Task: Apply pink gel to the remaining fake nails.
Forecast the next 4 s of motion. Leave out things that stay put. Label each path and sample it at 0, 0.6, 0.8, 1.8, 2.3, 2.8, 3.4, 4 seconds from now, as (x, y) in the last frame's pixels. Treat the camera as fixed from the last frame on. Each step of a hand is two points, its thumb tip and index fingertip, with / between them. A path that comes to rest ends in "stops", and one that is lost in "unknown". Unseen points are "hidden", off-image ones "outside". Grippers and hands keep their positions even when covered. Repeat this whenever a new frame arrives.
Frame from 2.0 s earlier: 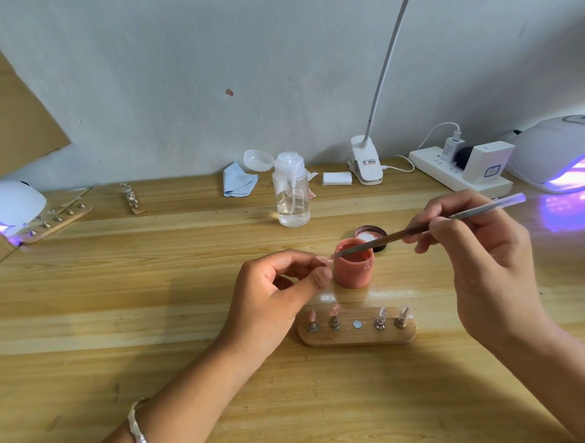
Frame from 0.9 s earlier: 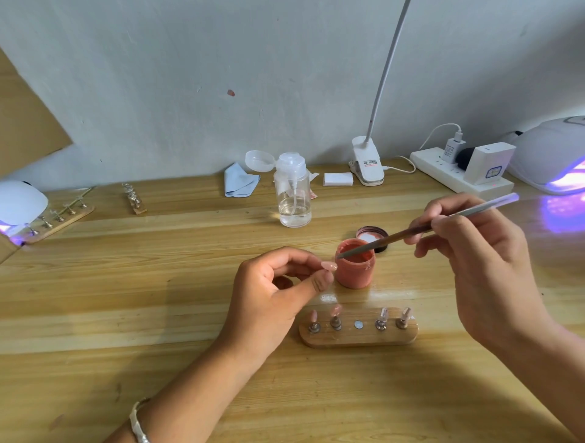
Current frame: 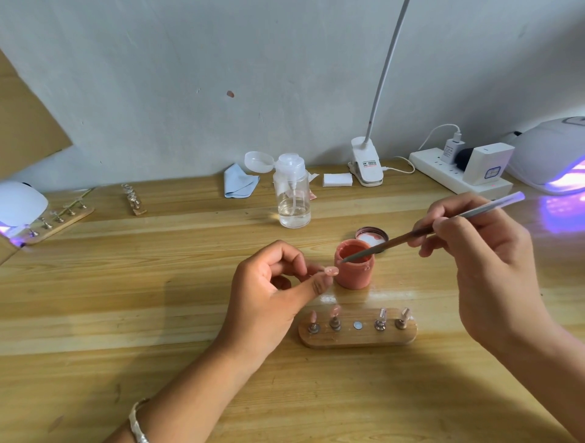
right hand: (432, 226)/(427, 226) (428, 229)/(414, 230) (443, 225)/(430, 225) (442, 227)/(432, 227) (440, 228)/(431, 228) (434, 231)/(422, 229) stops

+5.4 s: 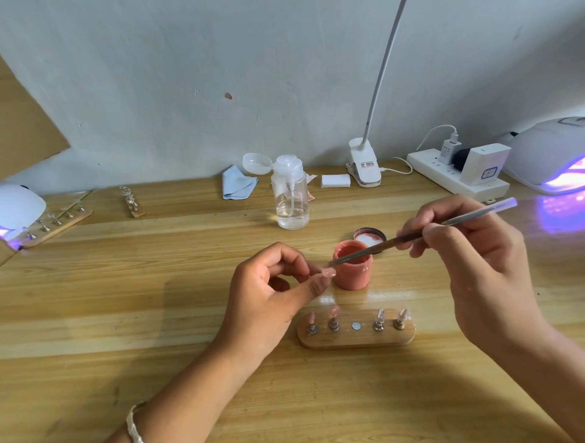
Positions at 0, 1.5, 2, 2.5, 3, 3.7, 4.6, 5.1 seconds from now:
nail brush: (420, 234) (425, 234) (432, 235) (418, 237) (417, 236) (445, 225) (451, 221) (449, 221)
fake nail on metal stand: (327, 273) (319, 265) (318, 263) (320, 265) (320, 265) (322, 266) (356, 300) (359, 322)
left hand: (336, 278)/(309, 280) (332, 275)/(307, 277) (330, 272)/(305, 274) (335, 276)/(314, 265) (334, 278)/(314, 271) (333, 276)/(329, 268) (362, 306)/(359, 303) (370, 329)/(365, 321)
right hand: (426, 230)/(415, 230) (427, 229)/(419, 230) (431, 233)/(423, 234) (420, 231)/(410, 232) (420, 230)/(409, 231) (452, 223)/(440, 220) (458, 216)/(449, 214) (457, 215)/(444, 215)

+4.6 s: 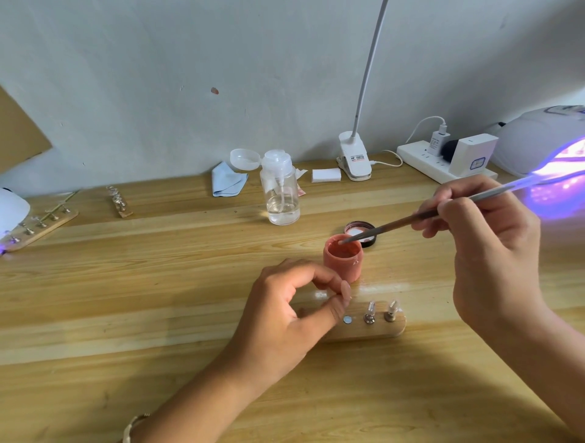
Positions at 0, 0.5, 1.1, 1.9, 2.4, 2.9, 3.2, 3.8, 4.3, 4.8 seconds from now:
nail brush: (437, 211) (435, 211) (453, 201) (448, 199) (390, 226) (387, 228) (417, 209) (404, 218) (402, 221) (414, 217)
fake nail on metal stand: (346, 293) (350, 315) stops
fake nail on metal stand: (370, 314) (370, 314) (370, 314) (372, 314) (297, 251) (300, 250) (309, 255) (313, 256) (314, 256) (310, 252)
left hand: (352, 299)/(348, 296) (361, 322)/(356, 314) (374, 321)/(365, 288) (367, 313)/(362, 307) (308, 258)/(306, 250) (303, 257)/(304, 248) (312, 262)/(311, 251) (321, 265)/(315, 257) (322, 267)/(318, 258) (320, 263)/(315, 256)
right hand: (445, 206)/(436, 205) (443, 206)/(431, 205) (462, 196)/(454, 193) (451, 189)/(450, 192) (382, 227)/(383, 231) (377, 230)/(379, 234) (416, 205)/(413, 209) (417, 214)/(403, 214) (405, 216)/(396, 218) (417, 214)/(408, 214)

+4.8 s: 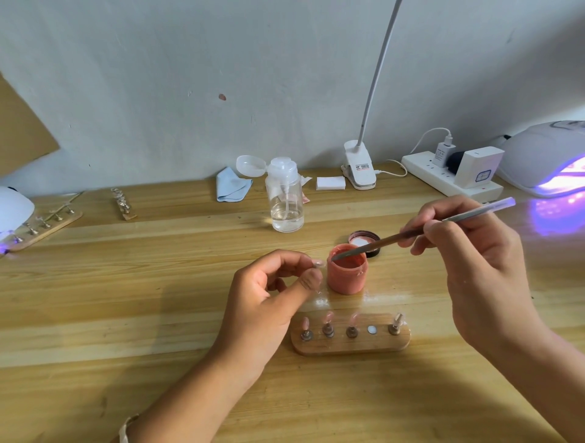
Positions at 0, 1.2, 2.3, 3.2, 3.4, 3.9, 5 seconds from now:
nail brush: (422, 230) (419, 232) (427, 231) (423, 238) (413, 230) (409, 234) (423, 234)

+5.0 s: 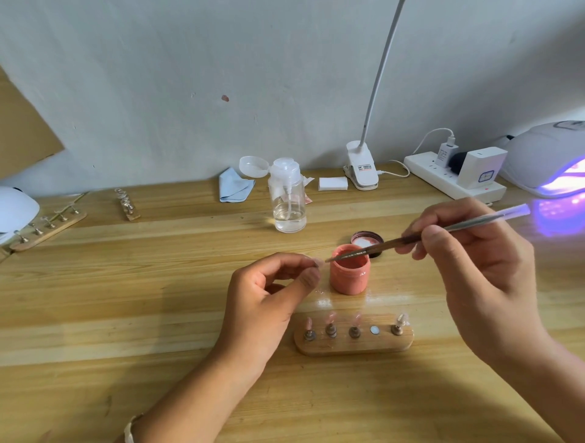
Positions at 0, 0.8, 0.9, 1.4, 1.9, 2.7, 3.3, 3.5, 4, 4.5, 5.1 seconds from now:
nail brush: (426, 235) (430, 239) (417, 234) (412, 235) (414, 240) (426, 240) (409, 236) (422, 241) (421, 238) (407, 237) (429, 236)
right hand: (427, 227)/(418, 235) (427, 231)/(414, 238) (419, 228)/(411, 235) (415, 229)/(407, 236) (417, 231)/(411, 243) (427, 230)/(417, 239) (414, 230)/(404, 236) (423, 232)/(413, 239) (418, 230)/(413, 238) (407, 231)/(400, 237) (427, 229)/(415, 236)

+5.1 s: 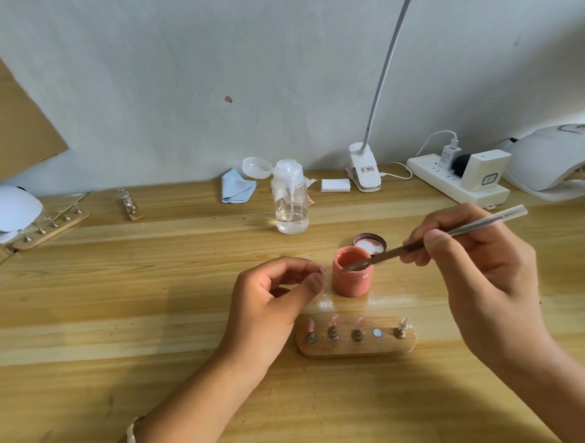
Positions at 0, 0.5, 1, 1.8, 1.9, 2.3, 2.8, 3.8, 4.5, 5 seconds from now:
nail brush: (433, 239) (416, 234) (414, 243) (411, 241) (417, 241) (419, 240) (418, 237) (414, 243) (414, 243) (429, 246)
right hand: (431, 232)/(419, 239) (416, 230)/(410, 236) (412, 232)/(410, 244) (413, 231)/(410, 243) (425, 229)/(413, 237) (427, 231)/(417, 238) (419, 230)/(415, 237) (416, 236)/(404, 242) (412, 236)/(406, 245) (426, 236)/(414, 246)

